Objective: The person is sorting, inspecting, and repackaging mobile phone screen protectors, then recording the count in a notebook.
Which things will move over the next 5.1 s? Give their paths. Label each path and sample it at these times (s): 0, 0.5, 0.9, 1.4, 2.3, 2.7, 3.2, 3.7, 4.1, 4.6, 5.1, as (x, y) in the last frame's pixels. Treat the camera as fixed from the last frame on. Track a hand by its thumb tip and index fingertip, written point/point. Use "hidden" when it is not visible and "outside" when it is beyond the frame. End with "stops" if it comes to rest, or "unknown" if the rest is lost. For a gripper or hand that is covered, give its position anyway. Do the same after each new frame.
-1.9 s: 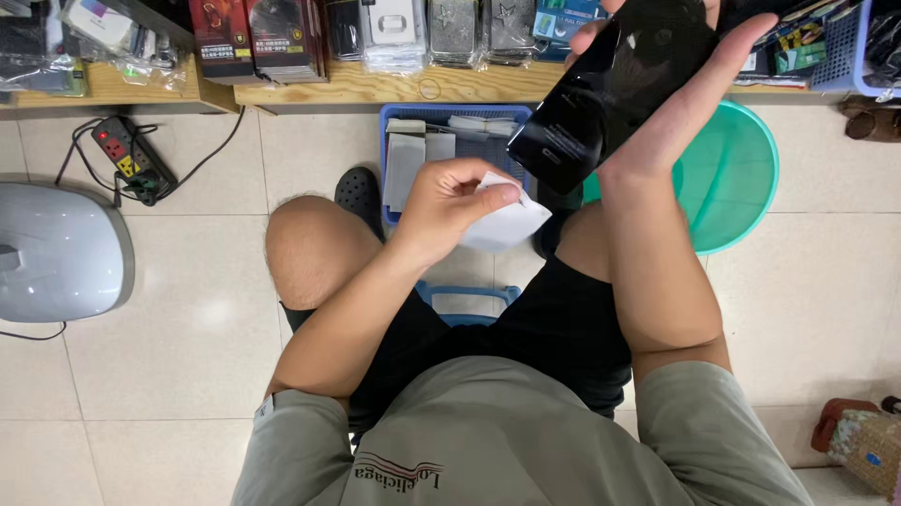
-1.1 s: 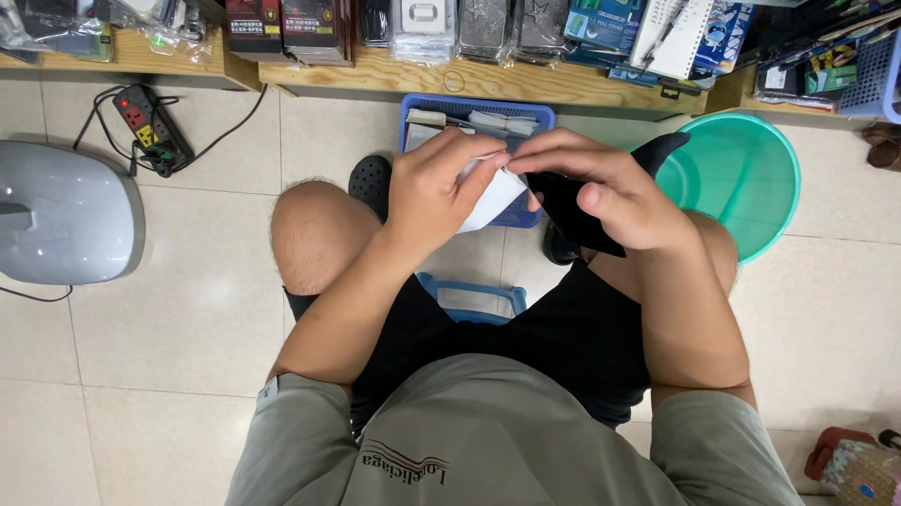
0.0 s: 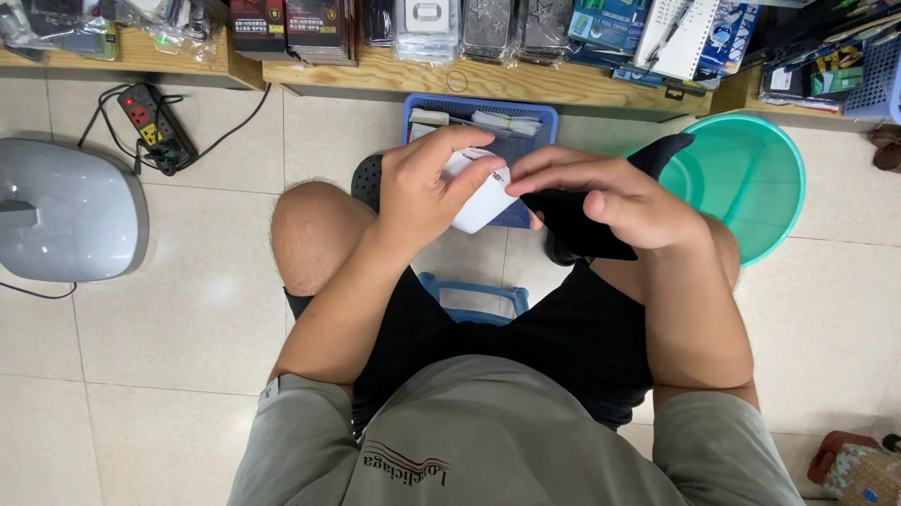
black screen protector: (577, 224) (589, 209) (610, 183) (652, 138) (625, 148) (614, 141) (606, 130) (568, 143) (582, 143) (557, 141) (530, 135)
white paper sleeve: (481, 194) (483, 190) (484, 195) (545, 222) (518, 233) (528, 234) (528, 236) (518, 225) (526, 216) (515, 208) (495, 197)
left hand: (495, 155)/(489, 139) (502, 162)/(483, 129) (492, 159)/(484, 161) (544, 217)/(540, 215) (544, 218)/(542, 217) (549, 215)/(532, 226) (548, 212)/(482, 213) (533, 196)/(469, 204) (517, 179)/(517, 182) (510, 156)/(511, 155) (495, 139)/(492, 139)
right hand: (591, 205)/(512, 194) (619, 181)/(533, 165) (689, 130)/(579, 113) (796, 70)/(637, 74) (749, 80)/(628, 55) (741, 73)/(622, 57) (736, 58)/(606, 55) (678, 76)/(569, 53) (703, 72)/(595, 48) (648, 95)/(550, 88) (576, 149)/(542, 120)

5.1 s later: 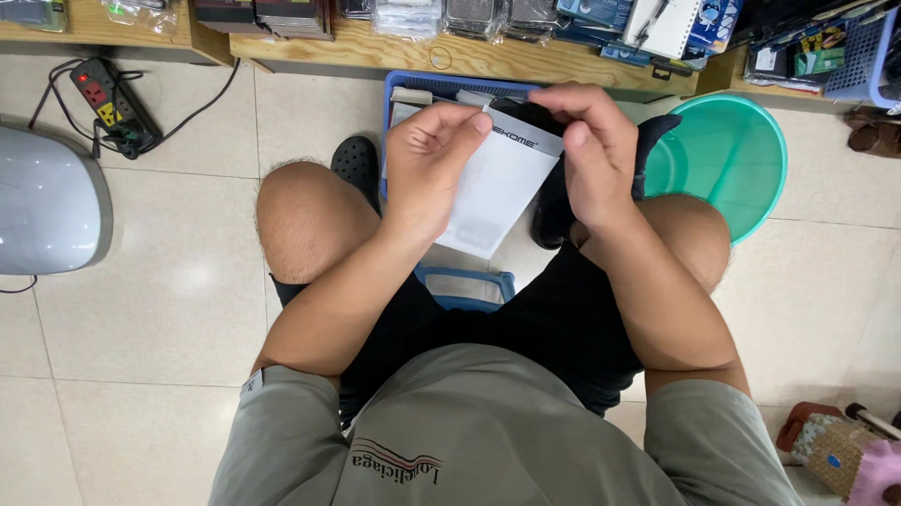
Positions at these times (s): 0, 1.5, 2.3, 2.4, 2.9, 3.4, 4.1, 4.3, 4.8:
white paper sleeve: (497, 184) (508, 150) (412, 124) (418, 145) (417, 147) stops
white paper sleeve: (448, 130) (448, 130) (448, 130) (448, 130) (448, 130) (442, 137) (465, 99) (470, 56) (398, 224)
left hand: (488, 120)/(484, 120) (508, 142)/(512, 129) (372, 85)/(358, 53) (370, 88)/(360, 58) (367, 79)/(365, 56) (370, 90)/(370, 73) (400, 75)/(395, 50) (396, 64)/(391, 31) (370, 147)/(457, 48)
right hand: (576, 130)/(538, 100) (553, 98)/(612, 15) (442, 135)/(436, 133) (439, 156)/(441, 157) (434, 169)/(436, 153) (439, 176)/(463, 152) (483, 124)/(481, 126) (509, 68)/(507, 72) (473, 196)/(466, 209)

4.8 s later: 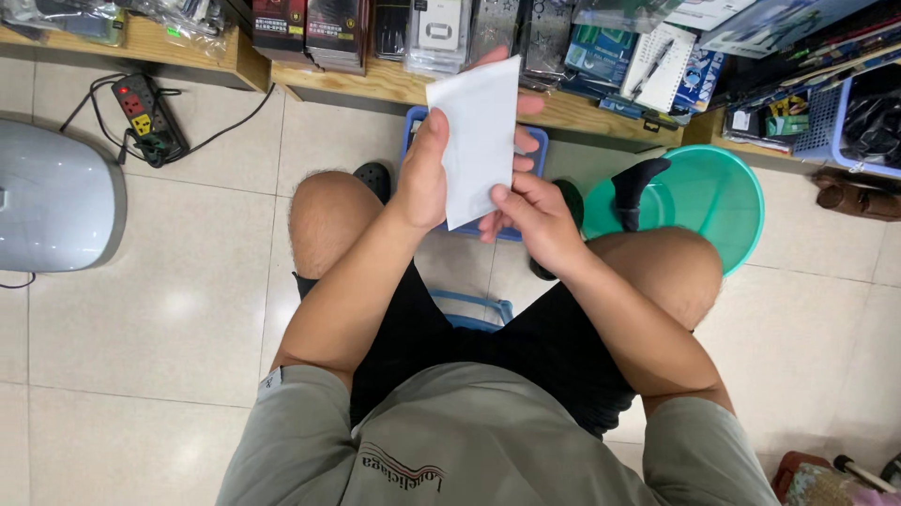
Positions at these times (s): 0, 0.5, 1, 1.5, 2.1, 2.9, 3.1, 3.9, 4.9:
white paper sleeve: (476, 143) (493, 110) (504, 103) (510, 91) (688, 158) (686, 153) (688, 155) (679, 180) (583, 244)
black screen protector: hidden (474, 72) (483, 65) (470, 53) (596, 181) (608, 182) (617, 178) (633, 177) (562, 197)
left hand: (431, 118)/(497, 58) (411, 103)/(540, 124) (434, 109)/(547, 139) (414, 106)/(527, 134) (526, 171)/(607, 251) (528, 186)/(599, 251) (530, 184)/(601, 254) (537, 204)/(609, 256) (515, 165)/(594, 204)
right hand: (495, 192)/(486, 206) (485, 211)/(482, 202) (485, 206)/(487, 197) (506, 223)/(502, 200) (640, 236)/(580, 119) (657, 223)/(615, 113) (669, 219)/(627, 104) (712, 179)/(662, 96) (644, 141)/(595, 107)

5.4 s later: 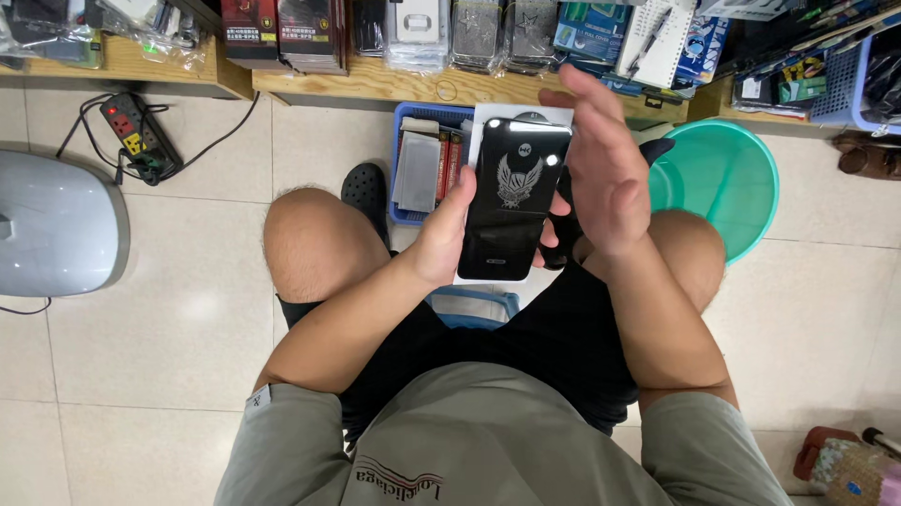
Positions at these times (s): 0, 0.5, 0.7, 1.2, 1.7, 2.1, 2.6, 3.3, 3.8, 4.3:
white paper sleeve: (481, 141) (471, 132) (461, 126) (366, 93) (434, 122) (457, 136) (377, 96) (480, 140) (387, 99) (363, 99)
black screen protector: (512, 198) (507, 190) (500, 185) (432, 140) (482, 170) (495, 179) (438, 141) (507, 188) (445, 149) (430, 140)
left hand: (465, 169)/(554, 190) (461, 169)/(526, 167) (454, 164)/(520, 161) (383, 130)/(464, 102) (435, 161)/(514, 151) (455, 167)/(511, 157) (379, 122)/(480, 125) (475, 169)/(525, 159) (393, 127)/(482, 129) (370, 126)/(455, 108)
right hand: (634, 185)/(581, 114) (572, 218)/(525, 155) (557, 224)/(509, 170) (499, 275)/(457, 232) (542, 223)/(553, 131) (513, 234)/(522, 141) (458, 306)/(430, 247) (505, 237)/(510, 145) (452, 296)/(432, 229) (455, 307)/(429, 244)

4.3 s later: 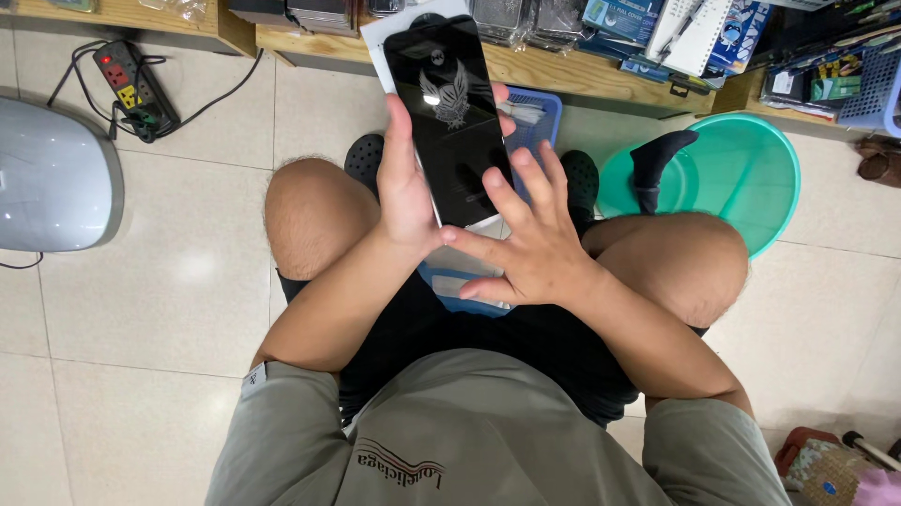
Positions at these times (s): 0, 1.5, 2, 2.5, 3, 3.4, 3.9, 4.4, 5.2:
white paper sleeve: (383, 70) (494, 112) (531, 141) (497, 115) (508, 145) (465, 112) (395, 61) (479, 104) (487, 113)
black screen protector: (452, 121) (523, 178) (537, 195) (526, 181) (535, 187) (511, 153) (459, 118) (523, 169) (530, 172)
left hand: (389, 101)/(483, 87) (478, 148)/(553, 165) (506, 168)/(561, 137) (480, 149)/(548, 144) (513, 160)/(548, 129) (473, 122)/(542, 121) (396, 89)/(515, 102) (472, 129)/(560, 150) (482, 141)/(557, 152)
right hand: (464, 299)/(442, 232) (557, 233)/(584, 132) (534, 238)/(544, 141) (564, 211)/(603, 99) (531, 236)/(540, 136) (494, 282)/(476, 196) (489, 296)/(458, 229) (552, 252)/(532, 165) (568, 202)/(595, 92)

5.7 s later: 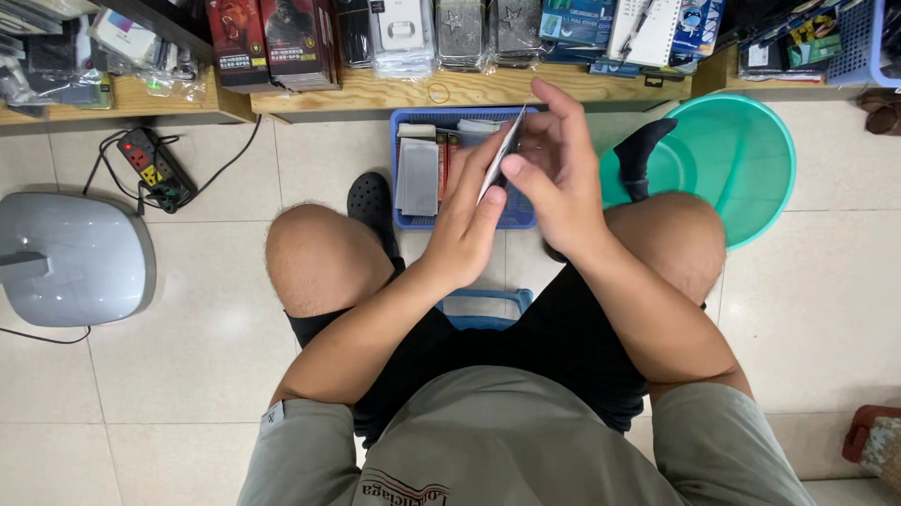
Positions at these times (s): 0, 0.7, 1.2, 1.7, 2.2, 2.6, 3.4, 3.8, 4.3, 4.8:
white paper sleeve: (498, 157) (456, 151) (458, 152) (465, 153) (468, 153) (470, 153) (472, 154) (473, 155) (472, 155) (494, 149)
black screen protector: (510, 149) (591, 168) (596, 171) (580, 171) (578, 173) (577, 170) (576, 170) (578, 162) (582, 156) (553, 146)
left hand: (494, 189)/(505, 127) (447, 166)/(463, 125) (448, 167)/(467, 129) (454, 169)/(473, 132) (455, 168)/(475, 132) (458, 169)/(476, 132) (458, 170)/(477, 133) (458, 171)/(477, 133) (459, 171)/(477, 130) (483, 178)/(496, 143)
right hand: (507, 159)/(535, 86) (666, 111)/(610, 54) (668, 110)/(617, 60) (654, 122)/(595, 65) (651, 132)/(589, 72) (651, 126)/(586, 68) (648, 127)/(584, 66) (649, 107)/(584, 49) (646, 95)/(587, 44) (587, 104)/(583, 51)

